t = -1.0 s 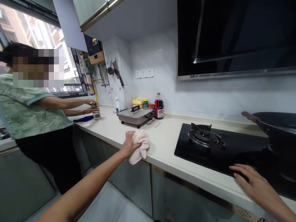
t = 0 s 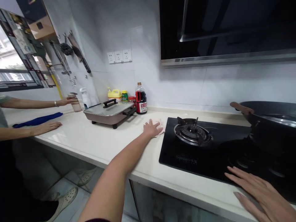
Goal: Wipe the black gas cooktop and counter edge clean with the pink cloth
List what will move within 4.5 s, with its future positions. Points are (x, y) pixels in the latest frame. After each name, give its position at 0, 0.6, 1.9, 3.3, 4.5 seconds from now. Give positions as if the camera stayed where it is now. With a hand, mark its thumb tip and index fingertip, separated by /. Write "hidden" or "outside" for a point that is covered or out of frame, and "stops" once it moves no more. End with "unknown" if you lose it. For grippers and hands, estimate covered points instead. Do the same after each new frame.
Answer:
pink cloth: (158, 128) (152, 158) (169, 131) (231, 182) (136, 166)
left hand: (163, 127)/(159, 123) (154, 165)/(156, 156) (172, 127)/(170, 124) (262, 206)/(239, 174) (138, 168)/(132, 156)
right hand: (237, 199)/(227, 176) (233, 192)/(223, 173) (233, 187)/(223, 172) (264, 180)/(249, 170) (263, 209)/(252, 189)

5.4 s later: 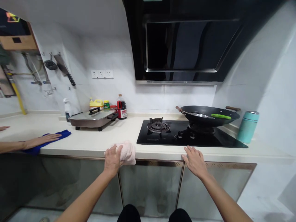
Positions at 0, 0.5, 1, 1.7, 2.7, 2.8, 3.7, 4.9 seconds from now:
pink cloth: (126, 154) (158, 152) (155, 156) (185, 154) (155, 149) (162, 150) (202, 140) (190, 137)
left hand: (120, 160)/(121, 147) (161, 159)/(162, 149) (134, 144)/(135, 139) (126, 141)/(125, 142) (126, 141)/(126, 144) stops
right hand: (184, 157)/(185, 149) (166, 159)/(165, 148) (142, 164)/(140, 150) (193, 165)/(183, 155) (144, 151)/(142, 145) (154, 149)/(152, 145) (195, 127)/(193, 131) (189, 148)/(186, 150)

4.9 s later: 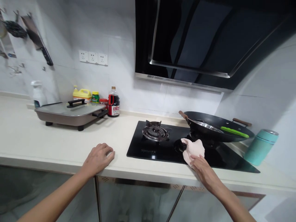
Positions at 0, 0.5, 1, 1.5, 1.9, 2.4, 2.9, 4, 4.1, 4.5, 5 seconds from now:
pink cloth: (193, 152) (192, 157) (148, 158) (228, 169) (207, 157) (189, 170) (170, 144) (131, 154) (132, 155) (138, 152) (130, 153)
left hand: (114, 152)/(112, 154) (114, 151)/(112, 155) (112, 151)/(111, 153) (113, 151)/(112, 153) (114, 151)/(112, 153) (114, 152)/(113, 153) (112, 152)/(112, 155) (112, 152)/(112, 153) (113, 154)/(114, 148) (120, 155)/(118, 143) (120, 159)/(120, 146)
right hand: (192, 167)/(188, 167) (186, 153)/(190, 148) (142, 158)/(143, 152) (222, 158)/(225, 159) (203, 149)/(202, 146) (186, 161)/(185, 158) (169, 137)/(170, 137) (126, 151)/(129, 147) (128, 153)/(130, 149) (135, 148)/(138, 144) (159, 135)/(162, 136)

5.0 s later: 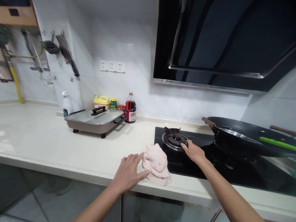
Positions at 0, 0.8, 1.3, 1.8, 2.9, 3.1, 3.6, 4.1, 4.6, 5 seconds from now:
pink cloth: (156, 164) (156, 164) (156, 164) (156, 164) (190, 145) (187, 151) (157, 151) (191, 157) (169, 160) (167, 133)
black burner grate: (175, 139) (179, 134) (194, 135) (197, 135) stops
left hand: (148, 172)/(145, 155) (146, 169)/(145, 157) (145, 170)/(144, 157) (146, 169)/(144, 157) (143, 166)/(141, 163) (144, 167)/(141, 163) (142, 166)/(140, 162) (142, 166)/(141, 162) (142, 168)/(140, 163) (141, 168)/(140, 163)
right hand: (183, 144)/(186, 144) (188, 136)/(186, 143) (197, 137)/(196, 142) (199, 138)/(200, 140) (187, 140)/(189, 139) (183, 147)/(186, 147) (153, 152)/(154, 146) (191, 144)/(191, 147) (166, 150)/(162, 146) (166, 128)/(168, 126)

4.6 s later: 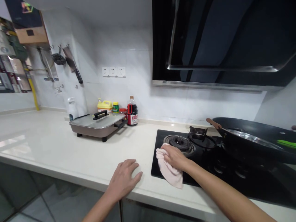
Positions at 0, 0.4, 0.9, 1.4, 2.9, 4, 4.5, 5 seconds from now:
pink cloth: (169, 165) (169, 135) (161, 147) (183, 165) (171, 132) (196, 146) (185, 138) (195, 148)
right hand: (167, 154)/(162, 150) (168, 131)/(170, 128) (159, 146)/(163, 142) (183, 160)/(186, 162) (167, 129)/(169, 128) (196, 136)/(196, 134) (184, 134)/(184, 133) (187, 139)/(191, 141)

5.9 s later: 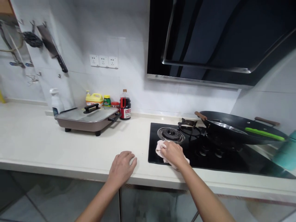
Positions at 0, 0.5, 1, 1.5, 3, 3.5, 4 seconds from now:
pink cloth: (166, 152) (151, 156) (205, 168) (242, 170) (196, 170) (227, 170) (257, 170)
left hand: (134, 158)/(135, 158) (133, 156)/(133, 157) (132, 157)/(133, 157) (134, 157)/(135, 158) (130, 152)/(128, 154) stops
right hand: (164, 148)/(164, 147) (152, 162)/(150, 151) (213, 172)/(209, 161) (237, 166)/(239, 161) (193, 172)/(187, 160) unknown

